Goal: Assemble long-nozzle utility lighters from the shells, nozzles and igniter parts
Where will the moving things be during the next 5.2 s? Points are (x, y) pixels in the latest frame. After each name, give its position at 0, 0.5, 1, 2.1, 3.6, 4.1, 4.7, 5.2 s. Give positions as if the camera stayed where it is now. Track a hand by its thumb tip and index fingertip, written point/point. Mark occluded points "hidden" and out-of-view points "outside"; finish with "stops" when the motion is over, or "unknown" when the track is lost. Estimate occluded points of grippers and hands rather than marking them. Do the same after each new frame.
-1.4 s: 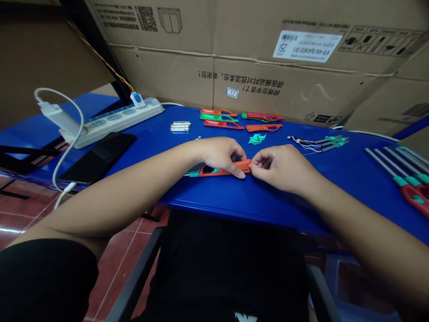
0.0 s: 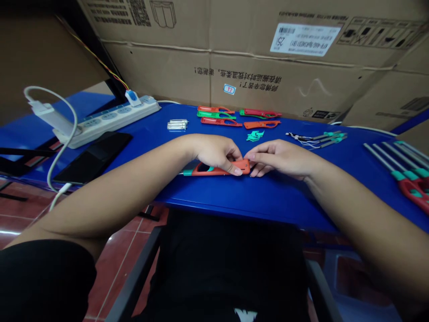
small purple-handled screwdriver: hidden hidden (269, 159) (277, 131) (268, 138) stops
left hand: (238, 177)/(238, 174) (237, 181)/(235, 166) (237, 170)/(235, 165) (248, 146)/(246, 148) (247, 174)/(250, 164) stops
right hand: (245, 160)/(244, 161) (243, 164)/(247, 160) (261, 152)/(261, 149) (276, 144)/(275, 130) (270, 139)/(265, 118) (269, 135)/(265, 116) (263, 137)/(253, 120) (259, 133)/(252, 134)

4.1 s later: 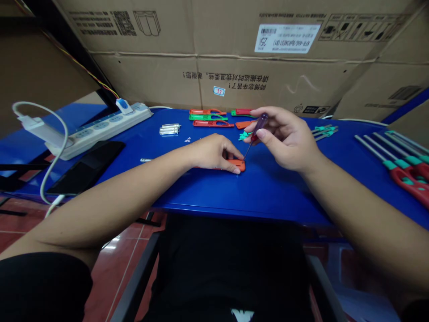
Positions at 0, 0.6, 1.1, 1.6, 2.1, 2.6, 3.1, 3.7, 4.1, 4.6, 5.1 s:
small purple-handled screwdriver: (254, 137) (250, 141) (254, 139) (251, 143) (248, 142) (251, 142) (254, 142) (247, 144) stops
right hand: (255, 134)/(251, 116) (249, 136)/(238, 121) (247, 133)/(241, 135) (253, 144)/(240, 142) (258, 145)/(239, 144) unknown

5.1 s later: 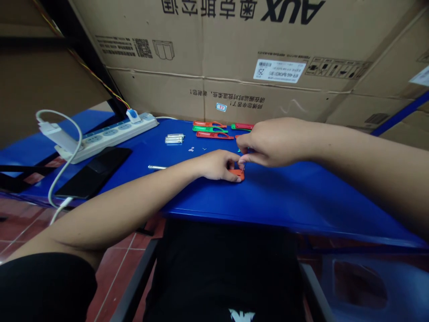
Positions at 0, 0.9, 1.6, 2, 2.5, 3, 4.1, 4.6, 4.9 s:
orange long-nozzle lighter: (209, 173) (209, 173) (209, 173) (209, 173) (208, 174) (209, 175) (228, 130) (241, 128) (247, 128)
small purple-handled screwdriver: (247, 157) hidden (249, 155) (251, 152) (251, 156) (266, 150) hidden hidden hidden
left hand: (240, 182)/(241, 174) (241, 182)/(241, 174) (240, 182)/(241, 172) (240, 182)/(242, 173) (241, 183)/(241, 174) (240, 180)/(242, 168) (218, 151)/(224, 129) (192, 108)/(204, 106) (228, 121)/(222, 141)

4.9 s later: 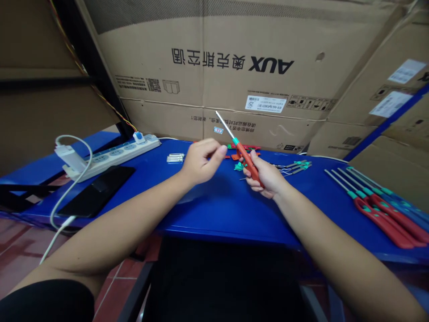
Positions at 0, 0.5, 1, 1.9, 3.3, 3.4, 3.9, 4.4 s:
orange long-nozzle lighter: (242, 150) (238, 151) (235, 152) (234, 151) (229, 156) stops
left hand: (225, 147)/(220, 162) (234, 157)/(236, 159) (235, 157)/(235, 158) (237, 159)/(237, 161) (235, 153)/(232, 156) (237, 154)/(234, 157) (238, 165)/(231, 179) (237, 167)/(234, 177)
right hand: (251, 149)/(241, 161) (247, 153)/(237, 158) (243, 157)/(234, 160) (236, 183)/(233, 161) (245, 177)/(229, 161) (241, 189)/(227, 161) (236, 191)/(228, 168) (238, 188)/(230, 168)

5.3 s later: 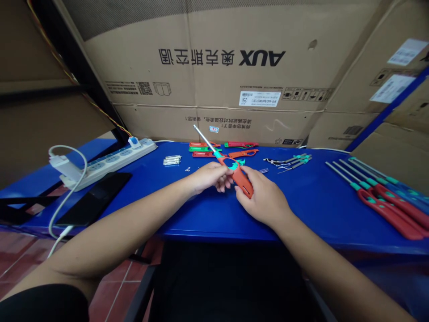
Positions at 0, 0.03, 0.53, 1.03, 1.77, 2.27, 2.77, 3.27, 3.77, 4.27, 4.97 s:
orange long-nozzle lighter: (226, 164) (228, 164) (361, 202) (370, 200) (366, 198) stops
orange lighter shell half: (204, 145) (204, 145) (204, 145) (204, 145) (204, 145) (204, 145) (204, 145) (204, 144) (210, 150) (211, 154) (229, 184)
left hand: (235, 171)/(231, 183) (237, 172)/(232, 184) (236, 169)/(235, 180) (236, 171)/(234, 176) (208, 150)/(207, 153) (196, 153)/(195, 149) (197, 148)/(195, 143) (190, 148)/(189, 143) (197, 150)/(195, 149) (200, 161)/(199, 156) (207, 179)/(208, 181)
right hand: (239, 187)/(239, 168) (241, 187)/(239, 169) (362, 217)/(372, 205) (384, 213)/(379, 219) (317, 154)/(316, 150) (302, 150)/(302, 153) (294, 159)/(292, 158) (294, 158)/(294, 158) (260, 158)/(254, 153) (257, 157)/(249, 156) (305, 155)/(304, 156)

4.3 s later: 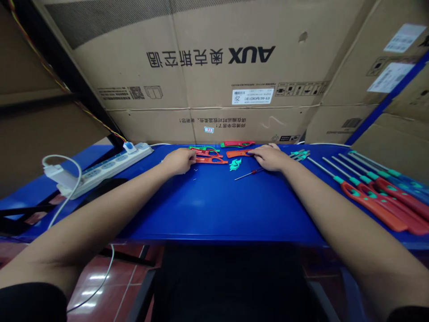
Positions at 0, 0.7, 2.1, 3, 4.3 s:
orange lighter shell half: (206, 156) (224, 186) (237, 212) stops
metal nozzle with green collar and igniter wires: hidden (297, 154) (292, 135) (262, 187) (259, 194)
left hand: (196, 163)/(195, 158) (201, 181)/(202, 184) (191, 150)/(191, 153) (149, 127)/(155, 132) (217, 230)/(226, 209)
right hand: (254, 156)/(246, 155) (303, 152)/(302, 153) (304, 137)/(302, 136) (277, 191)/(277, 189) (276, 198)/(268, 189)

